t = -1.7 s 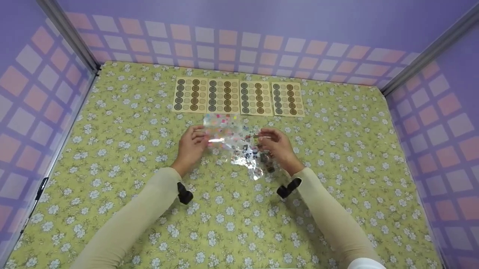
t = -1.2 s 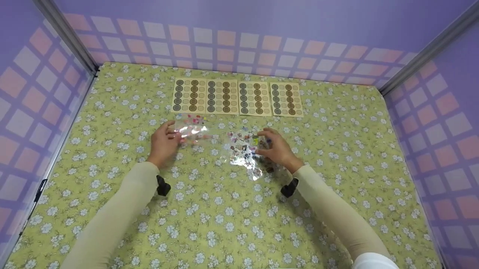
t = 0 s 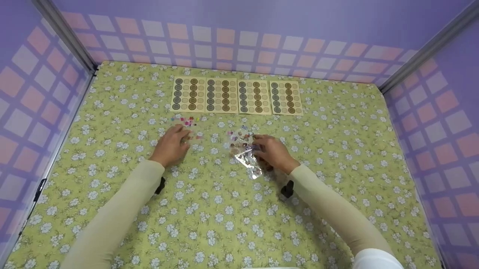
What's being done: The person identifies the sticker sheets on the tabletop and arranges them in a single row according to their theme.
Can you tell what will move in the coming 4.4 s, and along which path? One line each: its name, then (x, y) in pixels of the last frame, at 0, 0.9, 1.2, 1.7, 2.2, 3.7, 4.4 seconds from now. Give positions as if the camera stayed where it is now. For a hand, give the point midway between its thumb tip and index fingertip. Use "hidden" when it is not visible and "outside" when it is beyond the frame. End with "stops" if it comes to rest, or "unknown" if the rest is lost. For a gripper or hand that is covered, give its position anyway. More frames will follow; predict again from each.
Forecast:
clear sticker sheet with yellow and dark stickers: (242, 144) (237, 141) (233, 144) (230, 138) (221, 132) stops
clear sticker sheet with small brown stickers: hidden hidden hidden hidden (247, 149) (261, 140) (253, 138)
left hand: (188, 134) (224, 143) (228, 144) (224, 132) (208, 122) (225, 127) (241, 126)
right hand: (250, 145) (238, 139) (234, 141) (233, 140) (238, 145) (262, 134) (249, 136)

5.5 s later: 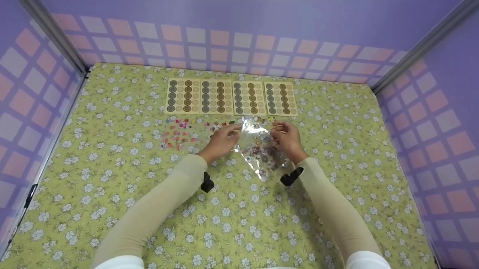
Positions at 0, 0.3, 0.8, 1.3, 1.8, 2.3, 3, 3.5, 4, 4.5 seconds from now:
clear sticker sheet with red and blue stickers: (264, 158) (264, 158) (262, 156) (282, 150) (290, 144) (291, 134) (270, 146) (275, 139) (272, 136) (286, 135)
left hand: (238, 128) (247, 144) (246, 149) (246, 147) (243, 149) (263, 141) (255, 131) (252, 136) (248, 135) (245, 132)
right hand: (268, 125) (268, 127) (266, 146) (287, 147) (290, 145) (288, 134) (274, 131) (277, 131) (277, 131) (298, 130)

